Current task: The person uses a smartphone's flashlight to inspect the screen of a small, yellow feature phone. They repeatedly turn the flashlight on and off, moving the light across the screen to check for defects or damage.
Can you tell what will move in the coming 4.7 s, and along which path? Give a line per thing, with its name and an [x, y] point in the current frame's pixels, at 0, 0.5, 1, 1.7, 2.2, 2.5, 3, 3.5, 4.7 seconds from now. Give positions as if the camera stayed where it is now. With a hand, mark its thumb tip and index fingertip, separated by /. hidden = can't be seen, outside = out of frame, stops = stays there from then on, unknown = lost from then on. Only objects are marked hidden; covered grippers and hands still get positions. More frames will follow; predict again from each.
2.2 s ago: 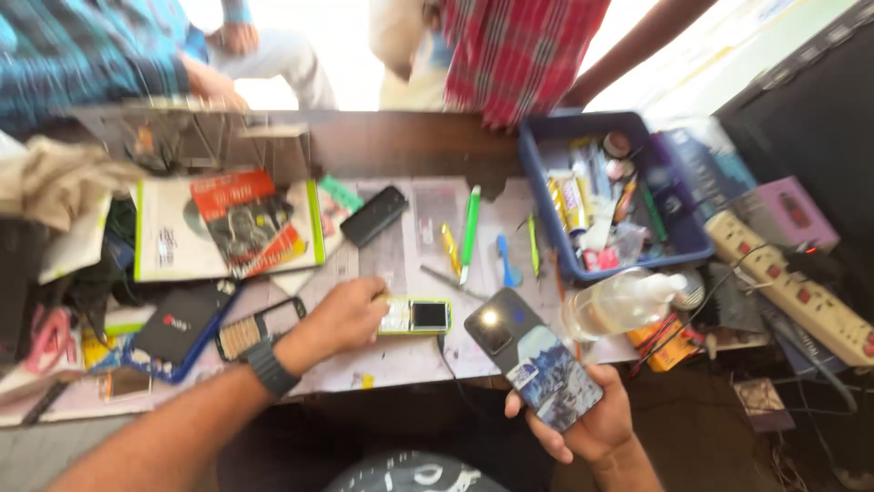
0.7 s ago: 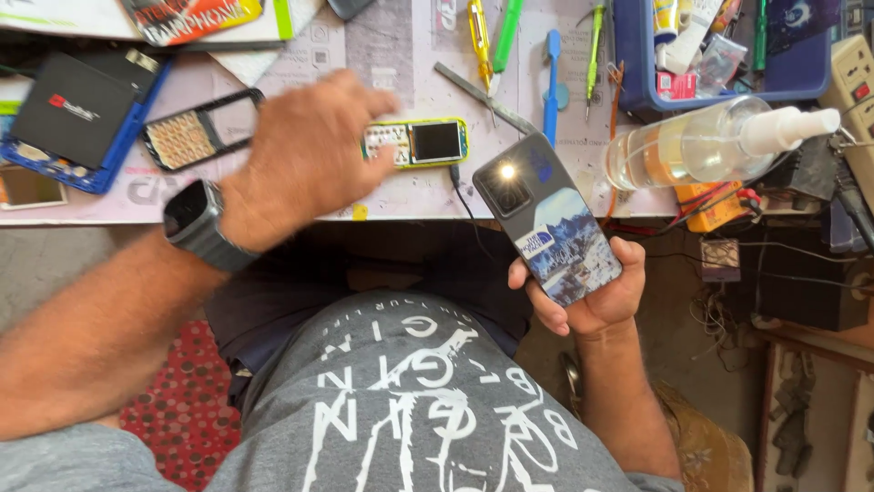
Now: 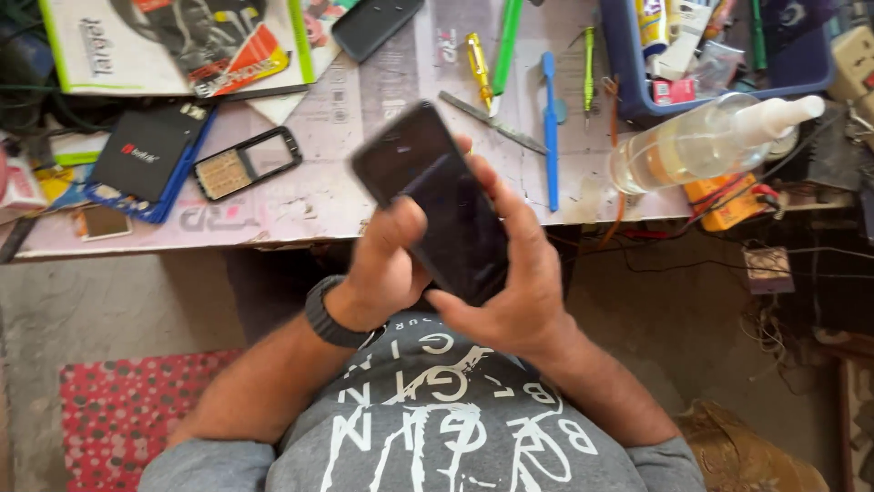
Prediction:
smartphone with mountain-print case: [437, 205] [370, 219] [358, 256] [378, 317] [361, 289] [356, 278] [353, 283] [340, 275] [368, 326]
left hand: [401, 212]/[458, 149] [294, 194]/[403, 169] [335, 258]/[384, 197] [316, 298]/[408, 265] [290, 260]/[402, 238] [285, 244]/[392, 223] [282, 249]/[388, 237] [294, 272]/[375, 226] [229, 283]/[251, 281]
right hand: [439, 291]/[503, 185] [415, 323]/[459, 245] [373, 360]/[427, 246] [355, 375]/[365, 269] [374, 361]/[400, 281] [371, 366]/[382, 267] [364, 370]/[370, 271] [361, 354]/[415, 261] [396, 377]/[378, 309]

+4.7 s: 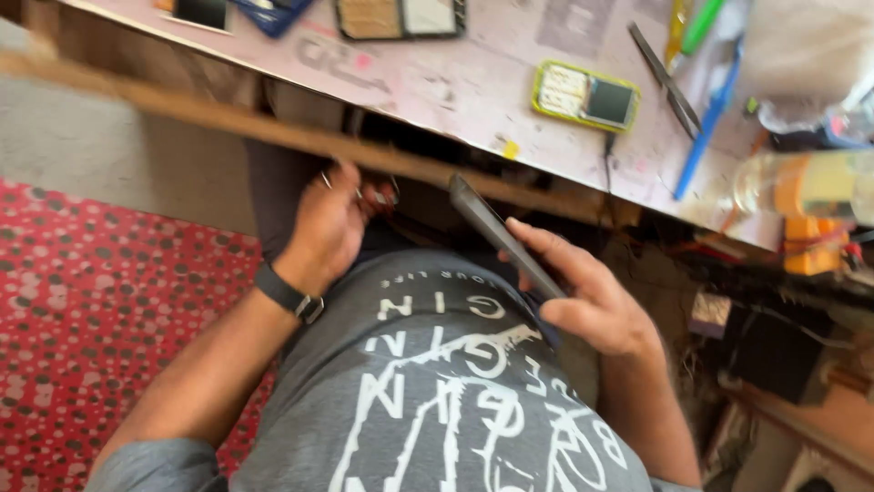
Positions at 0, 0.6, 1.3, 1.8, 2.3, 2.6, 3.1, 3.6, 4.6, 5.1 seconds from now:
smartphone with mountain-print case: [508, 243] [331, 105] hidden hidden hidden hidden hidden hidden hidden hidden
yellow feature phone: [584, 97] [584, 97] [584, 97] [584, 97] [584, 97] [591, 80] [599, 100] [606, 111] [623, 109] [633, 120]
black charging cable: [608, 160] [608, 160] [608, 160] [608, 160] [608, 160] [608, 160] [629, 168] [635, 166] [645, 169] [654, 171]
wooden drawer with metal handle: [335, 141] [290, 151] [261, 78] [337, 118] stops
left hand: [357, 125]/[376, 134] [375, 171]/[386, 166] [376, 104]/[389, 109] [205, 87]/[190, 99] [549, 107]/[585, 28] [603, 114]/[664, 24] [637, 129]/[692, 47] [650, 140]/[673, 101] [678, 130]/[741, 57] [684, 144]/[727, 90]
right hand: [545, 313]/[515, 228] [356, 161]/[332, 68] [416, 135]/outside [787, 92]/outside [646, 180]/[606, 111] [590, 212]/[669, 151] [656, 178]/[705, 164] [667, 145]/[696, 145] [678, 141]/[714, 143] [693, 144]/[722, 150]

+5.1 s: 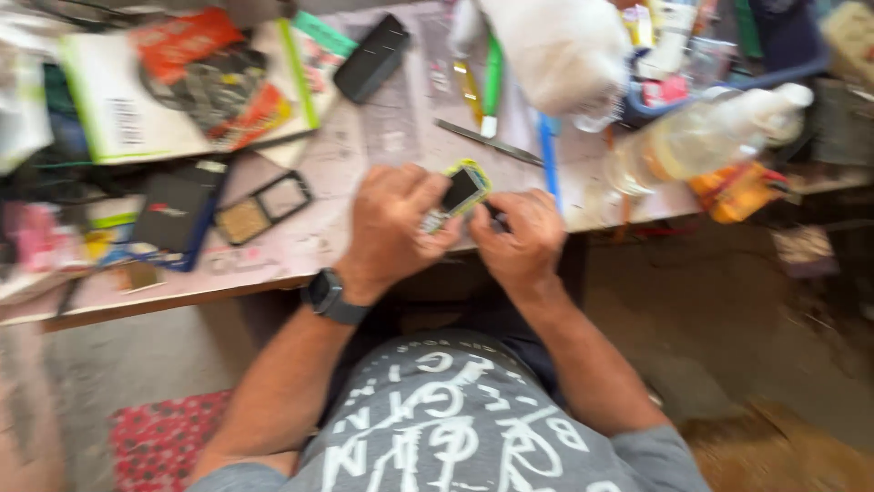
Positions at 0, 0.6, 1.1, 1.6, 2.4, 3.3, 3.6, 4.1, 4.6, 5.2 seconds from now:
yellow feature phone: [453, 195] [448, 194] [449, 186] [420, 170] [413, 163] [409, 144] [407, 148] [415, 165] [421, 163] [226, 181]
black charging cable: [496, 216] [522, 245] [518, 279] hidden hidden hidden hidden hidden hidden hidden
left hand: [458, 213]/[447, 179] [450, 215]/[437, 168] [452, 207]/[437, 153] [442, 192]/[407, 129] [396, 144]/[414, 128] [368, 115]/[410, 96] [365, 114]/[406, 99] [400, 140]/[419, 133] [410, 146]/[422, 134] [215, 180]/[211, 151]
right hand: [480, 202]/[490, 201] [528, 255]/[541, 239] [537, 314]/[544, 290] [457, 287]/[530, 211] [401, 257]/[443, 158] [383, 268]/[401, 177] [379, 273]/[398, 177] [555, 171]/[756, 134] [523, 187]/[673, 127] [369, 192]/[345, 162]

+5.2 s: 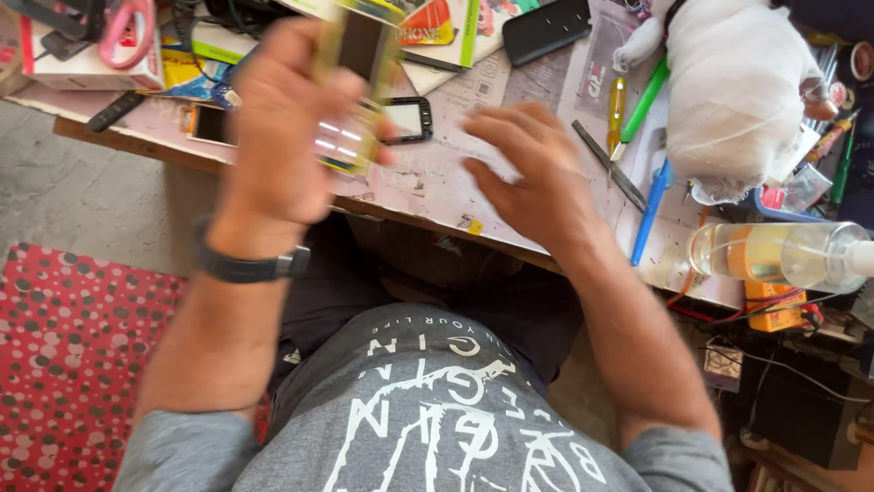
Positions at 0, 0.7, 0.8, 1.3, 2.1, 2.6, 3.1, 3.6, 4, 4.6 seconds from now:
yellow feature phone: [352, 82] [376, 107] [407, 110] [469, 119] [461, 125] [449, 130] [426, 124] [422, 126] [412, 132] [385, 118]
black phone faceplate with keypad: [399, 120] [468, 167] [500, 181] [514, 151] [540, 154] [571, 175] [495, 141] [485, 136] stops
left hand: [350, 77]/[352, 42] [378, 91]/[386, 69] [421, 103]/[426, 77] [483, 154]/[488, 98] [449, 92]/[473, 91] [442, 110]/[465, 100] [414, 106]/[441, 93] [411, 101]/[445, 89] [397, 111]/[425, 101] [343, 114]/[390, 124]
right hand: [469, 162]/[469, 123] [506, 182]/[491, 140] [541, 197]/[528, 152] [549, 168]/[575, 102] [553, 163]/[532, 141] [582, 178]/[578, 169] [502, 133]/[519, 116] [491, 163]/[510, 164] [539, 287]/[562, 281] [516, 325]/[526, 318]

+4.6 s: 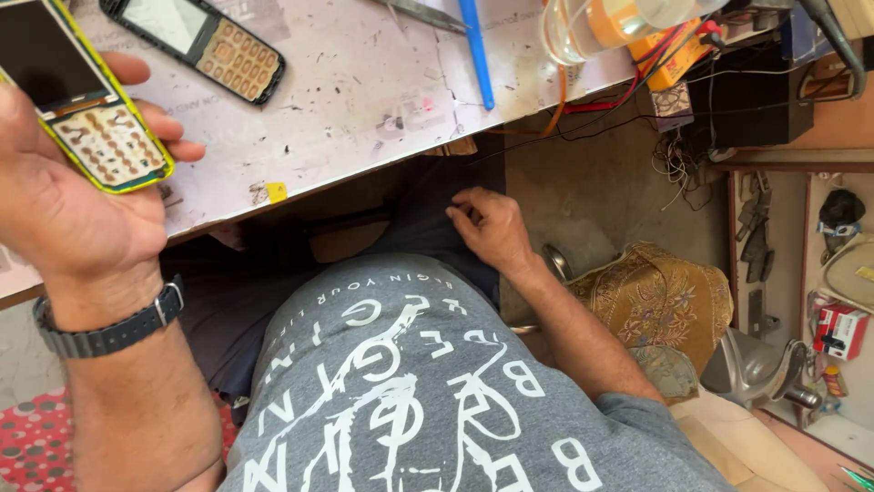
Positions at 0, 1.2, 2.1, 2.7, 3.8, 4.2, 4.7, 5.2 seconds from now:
yellow feature phone: [79, 93] [101, 130] [128, 67] [124, 65] [117, 61] [118, 60] [102, 55] [108, 51]
left hand: [4, 130]/[101, 94] [50, 120]/[123, 109] [34, 35]/outside [16, 45]/outside [56, 70]/outside [99, 100]/outside outside outside
right hand: [450, 209]/[456, 196] [435, 228]/[440, 219] [417, 233]/[420, 208] [262, 306]/[212, 168] [238, 235]/[189, 131] [234, 224]/[203, 103] [209, 237]/[154, 103] [420, 216]/[600, 124]

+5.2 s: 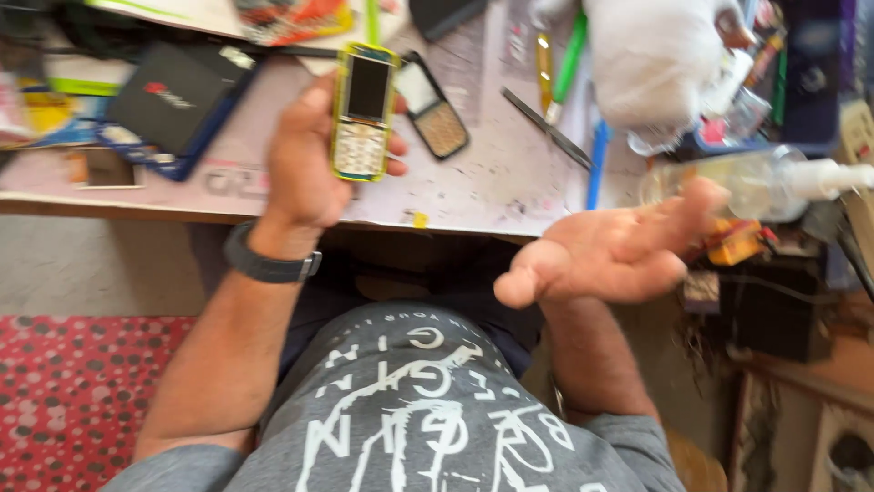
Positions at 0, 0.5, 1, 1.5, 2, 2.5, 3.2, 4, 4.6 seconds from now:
yellow feature phone: [363, 112] [366, 115] [359, 115] [339, 131] [412, 178] [357, 157] [367, 130] stops
wooden drawer with metal handle: [246, 219] [246, 219] [246, 219] [246, 219] [246, 219] [246, 219] [246, 219] [270, 206] [261, 268]
left hand: [314, 84]/[376, 65] [320, 79]/[379, 63] [318, 99]/[372, 76] [314, 121]/[349, 128] [403, 165]/[421, 142] [345, 165]/[359, 139] [378, 194]/[349, 157] [280, 215]/[292, 223] [318, 319]/[324, 310]
right hand: [515, 286]/[675, 269] [465, 185]/[500, 163] [461, 232]/[468, 233] [532, 298]/[544, 289] [504, 307]/[513, 290] [468, 309]/[479, 292] [492, 296]/[501, 280] [440, 259]/[456, 228] [373, 258]/[361, 220]

